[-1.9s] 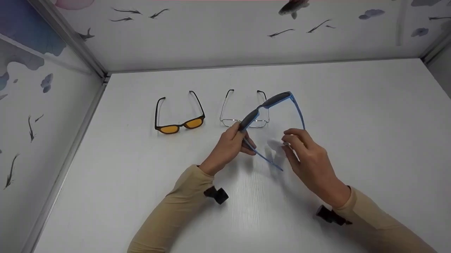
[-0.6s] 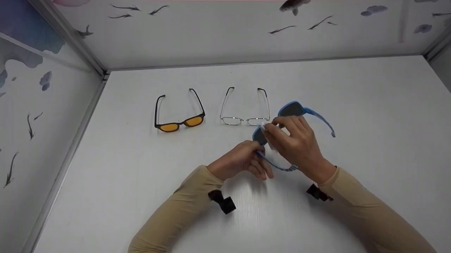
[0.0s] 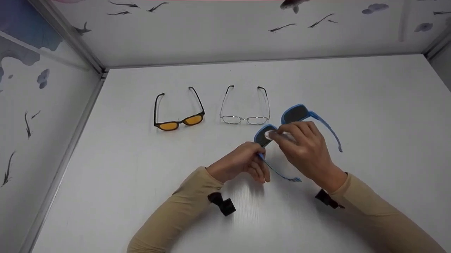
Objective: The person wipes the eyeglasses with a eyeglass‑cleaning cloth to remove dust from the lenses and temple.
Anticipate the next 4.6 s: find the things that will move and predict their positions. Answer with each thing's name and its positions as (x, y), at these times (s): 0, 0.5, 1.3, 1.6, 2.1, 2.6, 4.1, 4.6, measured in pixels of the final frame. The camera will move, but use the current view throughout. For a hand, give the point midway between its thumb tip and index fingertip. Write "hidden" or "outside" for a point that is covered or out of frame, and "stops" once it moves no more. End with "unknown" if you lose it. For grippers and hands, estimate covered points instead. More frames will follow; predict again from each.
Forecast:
blue-framed sunglasses: (279, 126) (281, 130) (282, 136) (281, 133) (280, 133) (279, 136) (279, 135) (283, 132)
white cleaning cloth: (269, 135) (266, 145) (272, 141) (261, 145) (269, 137) (270, 141) (284, 124) (300, 118)
right hand: (276, 136) (271, 146) (278, 142) (267, 147) (274, 139) (276, 144) (289, 129) (303, 121)

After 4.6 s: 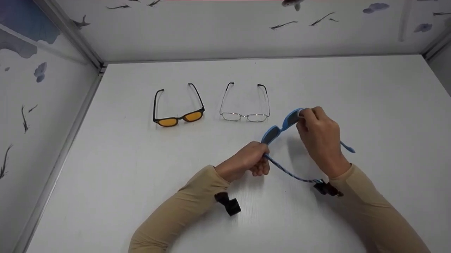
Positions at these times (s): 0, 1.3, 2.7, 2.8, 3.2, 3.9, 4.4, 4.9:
blue-framed sunglasses: (283, 129) (290, 126) (290, 125) (290, 125) (290, 125) (290, 124) (289, 120) (289, 128)
white cleaning cloth: (300, 115) (300, 122) (299, 122) (304, 118) (301, 129) (299, 128) (290, 130) (269, 141)
left hand: (269, 161) (278, 156) (279, 154) stops
right hand: (303, 119) (304, 124) (302, 122) (306, 118) (304, 117) (301, 120) (290, 126) (273, 140)

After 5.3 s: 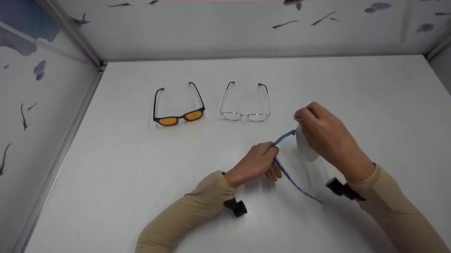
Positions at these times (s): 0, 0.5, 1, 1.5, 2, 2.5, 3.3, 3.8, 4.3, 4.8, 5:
blue-framed sunglasses: (296, 131) (291, 130) (278, 118) (264, 110) (272, 110) (270, 107) (259, 101) (271, 111) (251, 95) stops
white cleaning cloth: (304, 143) (315, 133) (321, 124) (333, 98) (301, 115) (303, 120) (303, 143) (300, 121) (295, 133) (304, 140) (303, 143)
left hand: (279, 155) (274, 154) (261, 145) (251, 135) (255, 138) (256, 137) (247, 128) (255, 137) (243, 122) stops
right hand: (301, 121) (327, 115) (340, 109) (352, 83) (312, 109) (313, 108) (313, 137) (308, 108) (303, 126) (312, 131) (306, 131)

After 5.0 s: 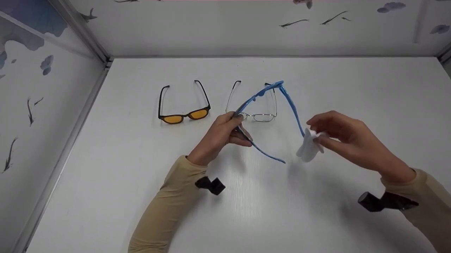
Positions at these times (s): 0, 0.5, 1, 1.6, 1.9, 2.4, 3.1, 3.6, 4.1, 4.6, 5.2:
blue-framed sunglasses: (257, 96) (262, 100) (266, 103) (277, 113) (274, 112) (261, 104) (275, 119) (270, 114) (266, 109) (266, 110) (274, 116)
white cleaning cloth: (310, 145) (288, 148) (302, 144) (300, 125) (297, 130) (294, 156) (297, 134) (297, 138) (291, 155) (270, 162) (265, 167)
left hand: (246, 123) (250, 126) (253, 129) (259, 137) (256, 136) (245, 126) (253, 141) (251, 135) (248, 129) (254, 129) (258, 133)
right hand: (314, 134) (304, 142) (308, 137) (311, 115) (309, 121) (305, 149) (310, 123) (309, 131) (306, 151) (290, 162) (276, 164)

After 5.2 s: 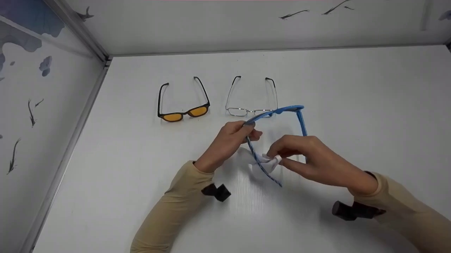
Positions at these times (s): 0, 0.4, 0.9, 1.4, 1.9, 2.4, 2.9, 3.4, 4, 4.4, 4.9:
blue-framed sunglasses: (274, 112) (274, 111) (280, 115) (280, 113) (285, 119) (258, 105) (254, 96) (262, 91) (266, 78) (260, 69) (320, 58)
white cleaning cloth: (265, 164) (263, 176) (261, 137) (266, 136) (269, 150) (284, 177) (276, 157) (270, 140) (284, 136) (310, 128) (361, 111)
left hand: (258, 129) (257, 129) (259, 134) (262, 139) (264, 141) (249, 129) (252, 127) (265, 126) (271, 115) (265, 107) (291, 91)
right hand: (276, 161) (276, 165) (266, 133) (270, 131) (276, 145) (295, 169) (290, 152) (275, 134) (295, 129) (327, 123) (384, 107)

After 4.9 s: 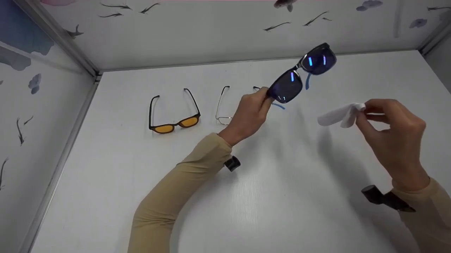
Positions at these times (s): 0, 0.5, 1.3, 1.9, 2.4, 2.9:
blue-framed sunglasses: (300, 67) (325, 104) (319, 115) (316, 117) stops
white cleaning cloth: (342, 115) (362, 114) (349, 120) (344, 124) (338, 128) (336, 131)
left hand: (276, 99) (295, 93) (294, 111) (290, 115) (287, 111) (268, 102)
right hand: (363, 111) (383, 108) (369, 115) (361, 119) (354, 122) (346, 124)

